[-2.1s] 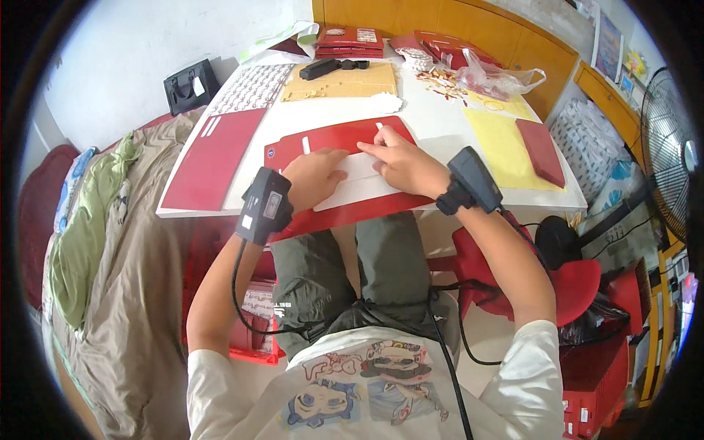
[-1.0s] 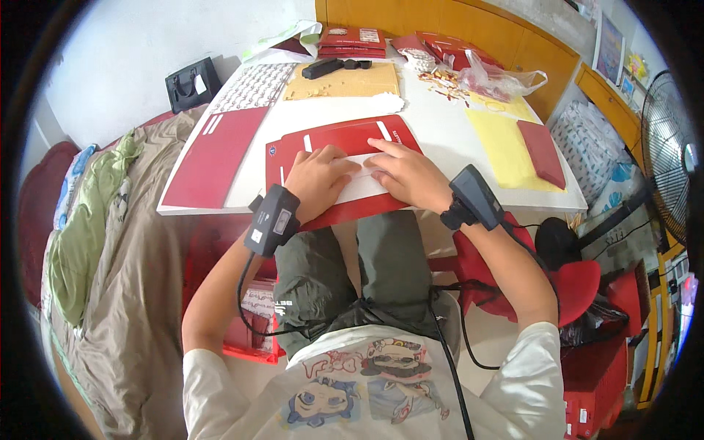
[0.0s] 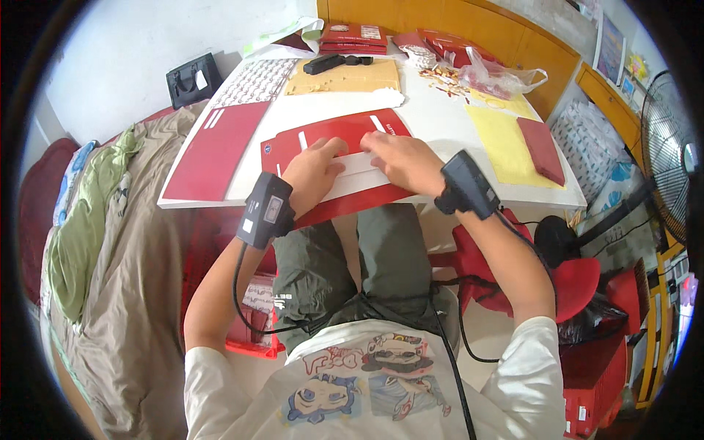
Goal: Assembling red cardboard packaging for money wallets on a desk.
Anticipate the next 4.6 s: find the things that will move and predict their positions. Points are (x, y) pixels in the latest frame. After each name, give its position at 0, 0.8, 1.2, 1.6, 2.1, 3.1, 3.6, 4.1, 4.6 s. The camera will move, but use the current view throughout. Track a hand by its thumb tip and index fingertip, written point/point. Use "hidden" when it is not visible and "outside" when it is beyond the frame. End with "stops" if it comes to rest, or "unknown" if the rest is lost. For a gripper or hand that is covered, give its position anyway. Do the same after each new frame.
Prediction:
red cardboard wallet packaging with white flaps: (345, 163) (344, 159) (348, 160) (348, 160) (356, 203) (364, 174) stops
left hand: (339, 166)/(343, 154) (367, 211)/(358, 174) (347, 211)/(337, 180) (350, 220)/(333, 178) (396, 276)/(410, 226) (350, 215)/(365, 179) (344, 161)/(346, 141) (351, 206)/(354, 179) (363, 205)/(358, 166)
right hand: (377, 162)/(370, 153) (373, 208)/(371, 173) (383, 205)/(376, 170) (381, 206)/(388, 177) (357, 181)/(361, 154) (387, 204)/(383, 177) (383, 167)/(386, 143) (390, 196)/(382, 189) (385, 192)/(381, 174)

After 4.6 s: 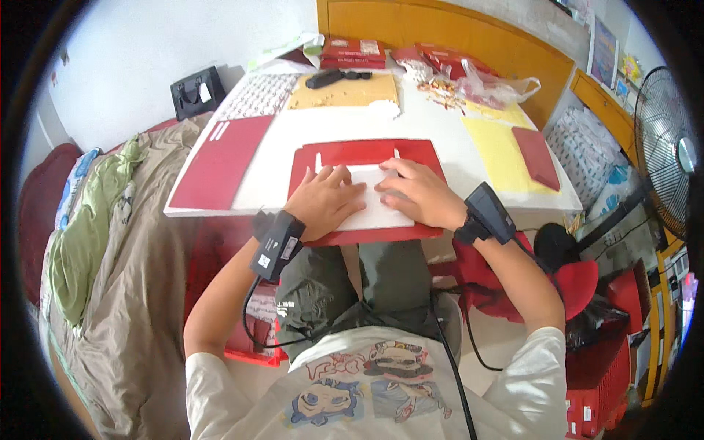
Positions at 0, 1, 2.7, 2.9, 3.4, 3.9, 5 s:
red cardboard wallet packaging with white flaps: (366, 188) (361, 179) (359, 167) stops
left hand: (363, 216)/(358, 179) (339, 184)/(344, 167) (337, 184)/(343, 176) (339, 185)/(344, 178) (342, 195)/(353, 179) (348, 216)/(350, 185) (347, 216)/(343, 199)
right hand: (384, 203)/(380, 186) (373, 178)/(365, 168) (373, 173)/(370, 161) (371, 173)/(370, 165) (371, 186)/(372, 181) (383, 214)/(367, 181) (383, 211)/(379, 195)

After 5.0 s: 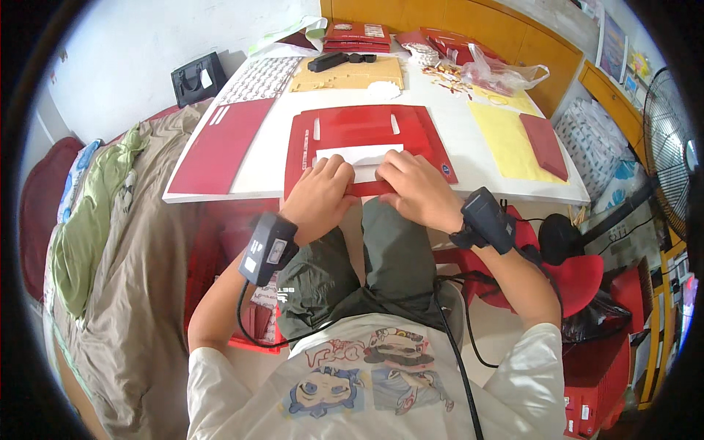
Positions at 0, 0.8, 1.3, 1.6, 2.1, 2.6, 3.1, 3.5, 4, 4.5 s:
red cardboard wallet packaging with white flaps: (364, 150) (354, 138) (346, 131) (347, 130) (350, 127) (347, 124) (354, 122) (372, 125) (376, 131) (366, 128)
left hand: (351, 199)/(346, 182) (348, 180)/(355, 159) (333, 171)/(352, 144) (339, 164)/(351, 150) (333, 169)/(339, 158) (349, 171)/(352, 153) (318, 156)/(329, 137) (324, 170)/(328, 152) (333, 185)/(334, 178) (315, 170)/(318, 169)
right hand: (387, 195)/(383, 179) (383, 173)/(378, 154) (384, 157)/(379, 136) (383, 154)/(376, 132) (382, 162)/(381, 147) (400, 152)/(395, 144) (423, 148)/(413, 137) (407, 160)/(400, 150) (372, 176)/(372, 171) (418, 152)/(416, 145)

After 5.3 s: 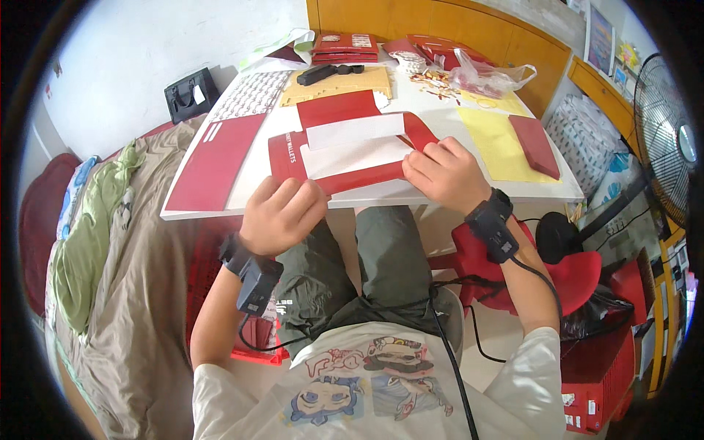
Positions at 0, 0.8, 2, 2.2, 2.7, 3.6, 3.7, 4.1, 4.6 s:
red cardboard wallet packaging with white flaps: (354, 148) (376, 148) (339, 153) (330, 180) (331, 171) (328, 177) (331, 178) (341, 175) (349, 172)
left hand: (307, 205)/(313, 197) (301, 201)/(264, 149) (325, 204)/(350, 158) (339, 210)/(360, 162) (355, 220)/(367, 186) (379, 214)/(385, 177) (381, 213)/(385, 178) (375, 209)/(383, 175) (383, 207)/(385, 178)
right hand: (417, 171)/(414, 168) (437, 176)/(434, 168) (501, 165)/(513, 141) (423, 205)/(425, 164) (394, 215)/(384, 187) (406, 208)/(405, 177) (405, 208)/(404, 180) (418, 199)/(417, 184) (413, 197)/(409, 187)

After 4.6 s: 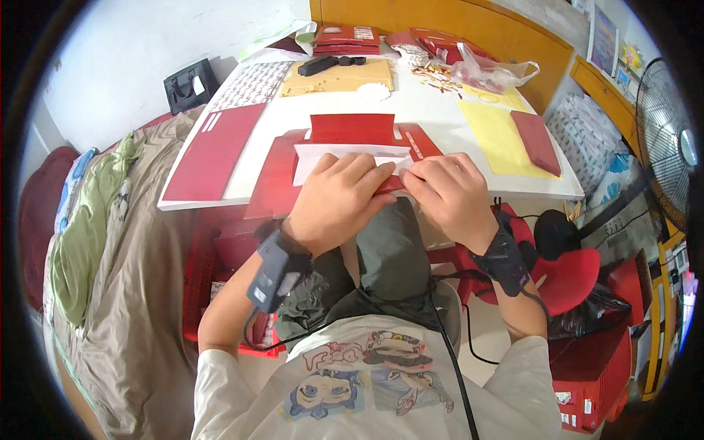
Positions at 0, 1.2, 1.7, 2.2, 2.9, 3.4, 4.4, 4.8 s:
red cardboard wallet packaging with white flaps: (350, 162) (374, 154) (371, 157) (373, 155) (386, 150) (390, 150) (379, 151) (370, 152)
left hand: (384, 198)/(386, 168) (363, 206)/(360, 164) (364, 204)/(372, 173) (355, 208)/(366, 173) (354, 213)/(372, 179) (346, 202)/(346, 189) (327, 205)/(341, 186) (347, 209)/(350, 198)
right hand: (414, 188)/(410, 178) (407, 190)/(404, 183) (393, 195)/(388, 184) (394, 195)/(392, 189) (392, 198)/(389, 191) (388, 198)/(391, 194) (384, 192)/(383, 187) (378, 194)/(377, 184)

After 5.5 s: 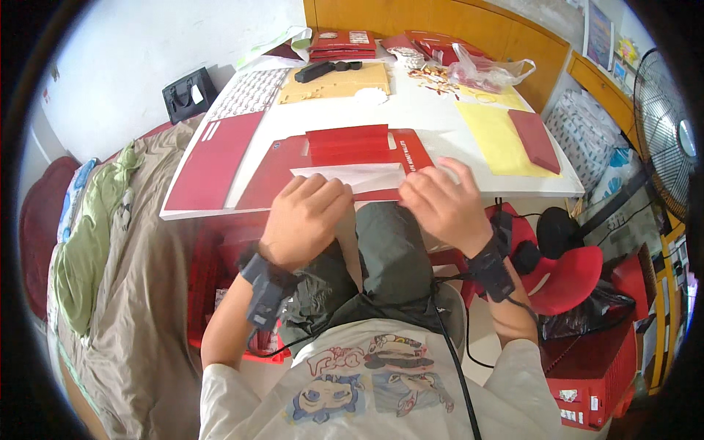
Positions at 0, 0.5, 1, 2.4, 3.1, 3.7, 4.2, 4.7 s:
red cardboard wallet packaging with white flaps: (342, 166) (339, 170) (341, 171) (363, 174) (360, 215) (355, 225) (350, 228) (350, 230)
left hand: (340, 211)/(350, 195) (363, 217)/(376, 198) (367, 219)/(379, 203) (234, 180)/(201, 136) (248, 197)/(251, 181) (259, 204)/(258, 193) (253, 211)/(248, 180) (257, 217)/(252, 212)
right hand: (409, 196)/(408, 193) (413, 203)/(411, 196) (401, 213)/(398, 203) (469, 153)/(501, 82) (435, 193)/(451, 147) (433, 177)/(446, 160) (435, 170)/(445, 130) (430, 174)/(446, 135)

